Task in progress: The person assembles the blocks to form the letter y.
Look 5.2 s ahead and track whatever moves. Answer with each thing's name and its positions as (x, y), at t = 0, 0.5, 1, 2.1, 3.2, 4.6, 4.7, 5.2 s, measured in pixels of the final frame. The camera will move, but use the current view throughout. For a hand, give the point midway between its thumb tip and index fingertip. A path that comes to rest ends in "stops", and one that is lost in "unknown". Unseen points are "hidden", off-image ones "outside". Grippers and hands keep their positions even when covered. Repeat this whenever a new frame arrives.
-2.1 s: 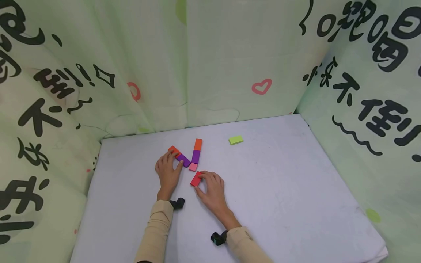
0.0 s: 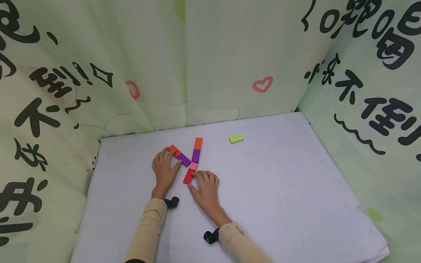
right hand: (196, 178) (196, 177) (195, 175) (195, 176) (222, 158) (240, 141) stops

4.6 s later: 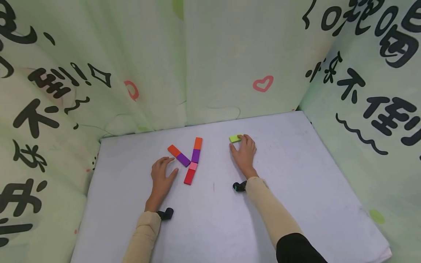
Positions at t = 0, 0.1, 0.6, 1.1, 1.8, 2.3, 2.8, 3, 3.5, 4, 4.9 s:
lime green block: (236, 138) (236, 138) (236, 138) (235, 138) (236, 139) (231, 146) (217, 157) (211, 162) (196, 183) (194, 194) (186, 194)
left hand: (183, 163) (185, 167) (191, 180) (192, 180) (189, 176) (181, 159) (181, 154) stops
right hand: (240, 140) (241, 140) (240, 139) (240, 139) (240, 140) (235, 147) (222, 160) (216, 165) (203, 185) (201, 196) (192, 197)

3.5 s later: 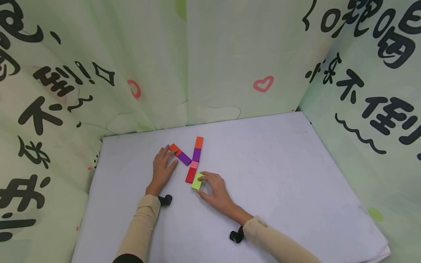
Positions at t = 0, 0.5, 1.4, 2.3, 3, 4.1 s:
lime green block: (197, 182) (195, 193) (187, 193) (186, 190) stops
left hand: (184, 155) (183, 155) (185, 154) (185, 154) (183, 154) (191, 172)
right hand: (204, 184) (202, 195) (193, 196) (192, 193) (194, 188) (205, 161)

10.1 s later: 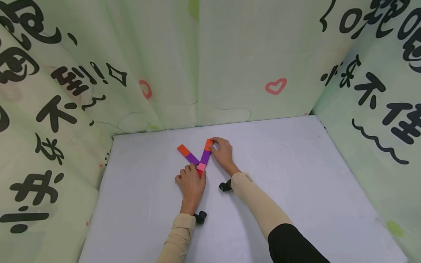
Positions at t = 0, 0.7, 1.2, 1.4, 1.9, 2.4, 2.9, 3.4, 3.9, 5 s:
left hand: (205, 169) (205, 169) (205, 169) (204, 169) (205, 170) (204, 171) (203, 173) (199, 187) (197, 189) (200, 183)

